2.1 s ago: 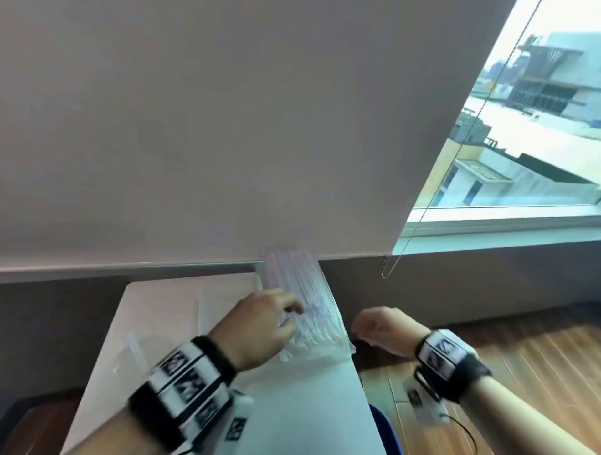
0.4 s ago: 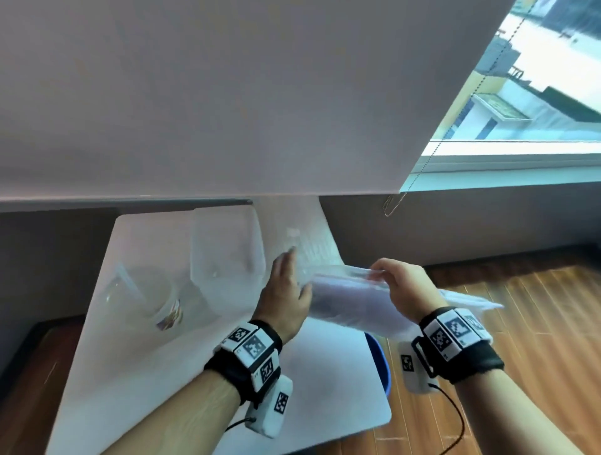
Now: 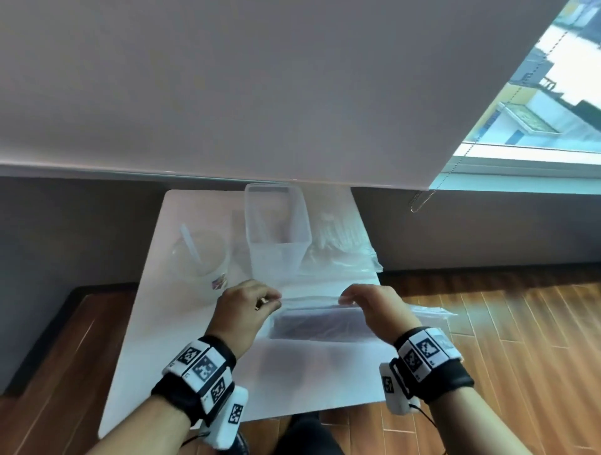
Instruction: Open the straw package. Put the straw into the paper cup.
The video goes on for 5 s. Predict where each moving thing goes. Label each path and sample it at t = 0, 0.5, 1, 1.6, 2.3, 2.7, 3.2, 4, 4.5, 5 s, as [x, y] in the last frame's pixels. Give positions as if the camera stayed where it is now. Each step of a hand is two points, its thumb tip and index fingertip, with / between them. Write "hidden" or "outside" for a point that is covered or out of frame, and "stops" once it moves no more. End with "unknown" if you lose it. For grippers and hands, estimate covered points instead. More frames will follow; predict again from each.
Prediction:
clear zip bag of wrapped straws: [329, 322] [307, 329] [281, 324] [282, 327] [292, 323] [297, 324] [300, 336] [295, 324] [285, 326] [291, 320]
left hand: [278, 303]/[280, 299] [235, 322]/[238, 307] [206, 324]/[212, 315] [202, 331]/[234, 317] [231, 340]/[233, 315] [233, 351]/[239, 281] [234, 342]/[240, 314] [229, 355]/[238, 288] [234, 360]/[231, 291] [233, 359]/[236, 329]
right hand: [363, 299]/[341, 301] [235, 320]/[242, 316] [354, 294]/[353, 288] [341, 298]/[337, 304] [370, 311]/[334, 283] [371, 327]/[341, 285] [372, 320]/[335, 298] [368, 330]/[337, 273] [332, 329]/[305, 313] [287, 371]/[273, 358]

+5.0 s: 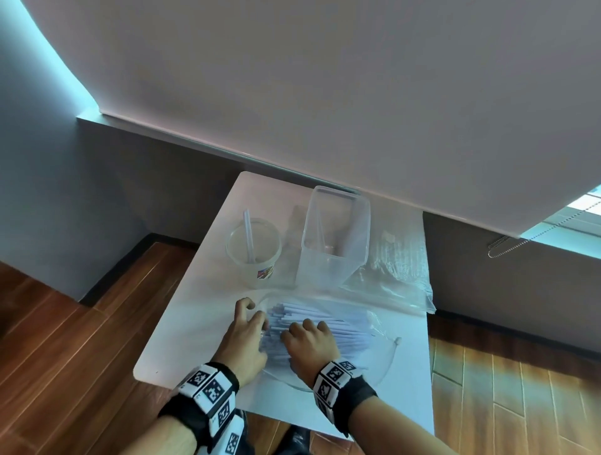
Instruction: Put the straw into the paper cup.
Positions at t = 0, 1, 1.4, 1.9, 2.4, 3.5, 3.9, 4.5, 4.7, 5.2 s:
clear zip bag of wrapped straws: [324, 336] [312, 329] [310, 330] [302, 327] [285, 326] [292, 329] [297, 327] [278, 326] [275, 327] [282, 327]
bunch of white wrapped straws: hidden hidden hidden [288, 331] [309, 309] [265, 353] [271, 347] [294, 313] [297, 303] [293, 194]
left hand: [258, 351]/[269, 324] [247, 348]/[247, 287] [247, 353]/[250, 286] [243, 350]/[243, 281] [246, 347]/[238, 277] [236, 353]/[241, 282] [233, 351]/[241, 284] [233, 344]/[230, 278] [239, 341]/[229, 276] [225, 325]/[229, 273]
right hand: [306, 382]/[295, 364] [284, 346]/[284, 339] [294, 362]/[292, 355] [283, 334]/[286, 321] [293, 287]/[300, 307] [269, 356]/[263, 344] [279, 390]/[278, 362] [272, 299]/[275, 311] [284, 289]/[298, 303] [275, 175]/[280, 188]

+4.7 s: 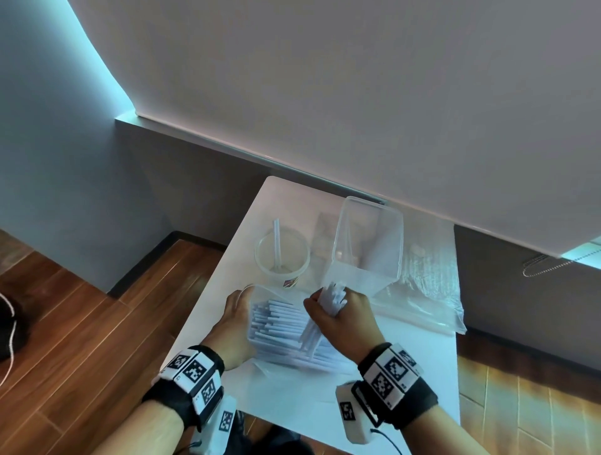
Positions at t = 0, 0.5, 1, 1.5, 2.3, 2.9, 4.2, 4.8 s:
bunch of white wrapped straws: [322, 316] [326, 207] [276, 245] stops
bunch of white wrapped straws: hidden hidden hidden hidden hidden hidden [289, 320] [299, 312]
left hand: [262, 351]/[254, 283] [248, 334]/[255, 280] [246, 335]/[256, 283] [247, 347]/[259, 291] [244, 355]/[252, 297] [242, 356]/[251, 298] [254, 341]/[259, 292] [254, 339]/[263, 292]
right hand: [312, 303]/[326, 319] [312, 189]/[316, 202] [263, 201]/[307, 200] [287, 349]/[275, 344] [287, 404]/[282, 389] [276, 353]/[276, 351] [269, 315]/[280, 331] [293, 304]/[301, 316]

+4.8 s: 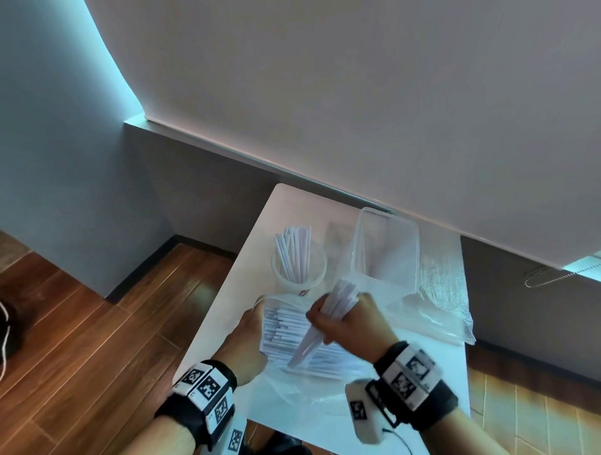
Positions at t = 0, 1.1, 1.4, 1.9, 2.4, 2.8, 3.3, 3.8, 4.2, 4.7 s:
clear zip bag of wrapped straws: [308, 347] [309, 347] [319, 344] [320, 350] [320, 350] [322, 350] [314, 344] [302, 343] [308, 344] [316, 345]
bunch of white wrapped straws: hidden hidden hidden hidden hidden hidden [289, 354] [311, 339] [317, 349] [291, 359]
left hand: [273, 350]/[282, 302] [257, 351]/[270, 294] [262, 356]/[270, 295] [258, 360]/[268, 302] [261, 361]/[268, 302] [260, 361]/[266, 301] [256, 350]/[262, 296] [261, 351]/[264, 293] [265, 353]/[266, 292] [263, 352]/[261, 294]
right hand: [317, 316]/[325, 328] [309, 257]/[285, 259] [302, 366]/[288, 358] [298, 404]/[291, 385] [297, 402]/[293, 388] [292, 399]/[290, 389] [287, 360]/[290, 342] [299, 330]/[314, 348] [306, 346]/[324, 360] [287, 364]/[279, 351]

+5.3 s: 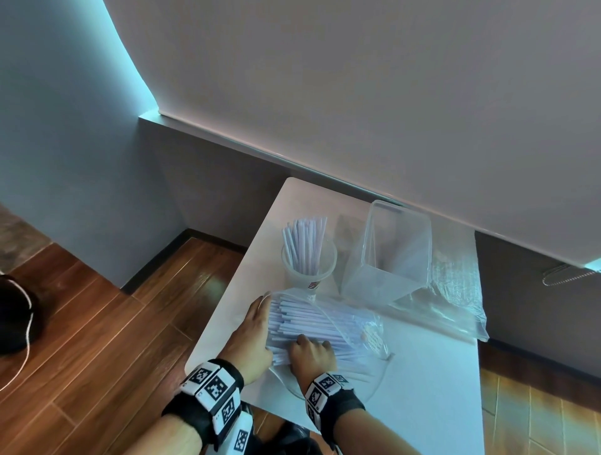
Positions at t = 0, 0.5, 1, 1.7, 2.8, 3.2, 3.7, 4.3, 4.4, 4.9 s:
clear zip bag of wrapped straws: [325, 338] [324, 337] [316, 330] [311, 337] [320, 337] [318, 338] [318, 337] [303, 331] [305, 339] [302, 340]
bunch of white wrapped straws: [296, 355] [297, 351] [312, 337] [341, 291] hidden hidden hidden hidden hidden hidden
single white wrapped straw: hidden hidden hidden hidden [333, 216] [322, 230] hidden hidden hidden hidden
left hand: [267, 349]/[271, 288] [268, 339]/[269, 286] [265, 338]/[268, 285] [273, 340]/[283, 287] [273, 338]/[275, 281] [271, 339]/[276, 282] [273, 338]/[277, 282] [254, 339]/[274, 287] [246, 336]/[273, 291] [249, 343]/[275, 295]
right hand: [302, 397]/[298, 380] [296, 380]/[297, 354] [308, 339]/[309, 339] [328, 274]/[332, 288] [308, 219]/[333, 198] [330, 221]/[325, 213] [308, 231]/[314, 214] [341, 316]/[327, 297] [340, 315]/[328, 305] [336, 297]/[332, 296]

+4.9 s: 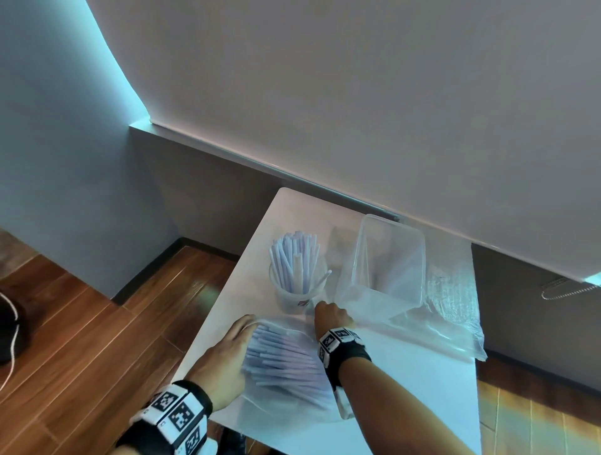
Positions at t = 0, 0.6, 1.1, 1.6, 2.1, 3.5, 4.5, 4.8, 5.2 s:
clear zip bag of wrapped straws: [289, 364] [300, 365] [302, 369] [302, 369] [304, 367] [299, 364] [327, 364] stops
single white wrapped straw: [313, 305] [338, 301] [316, 256] hidden hidden hidden hidden hidden hidden
left hand: [233, 368]/[262, 315] [253, 354]/[267, 301] [247, 361]/[271, 310] [253, 360]/[268, 303] [256, 356]/[267, 300] [245, 357]/[272, 304] [266, 371]/[279, 314] stops
right hand: [328, 315]/[324, 313] [337, 305]/[342, 303] [343, 230]/[341, 225] [315, 273]/[311, 254] [319, 263]/[312, 242] [363, 381]/[337, 347] [318, 405]/[309, 393] [315, 399]/[309, 391] [312, 396]/[308, 391]

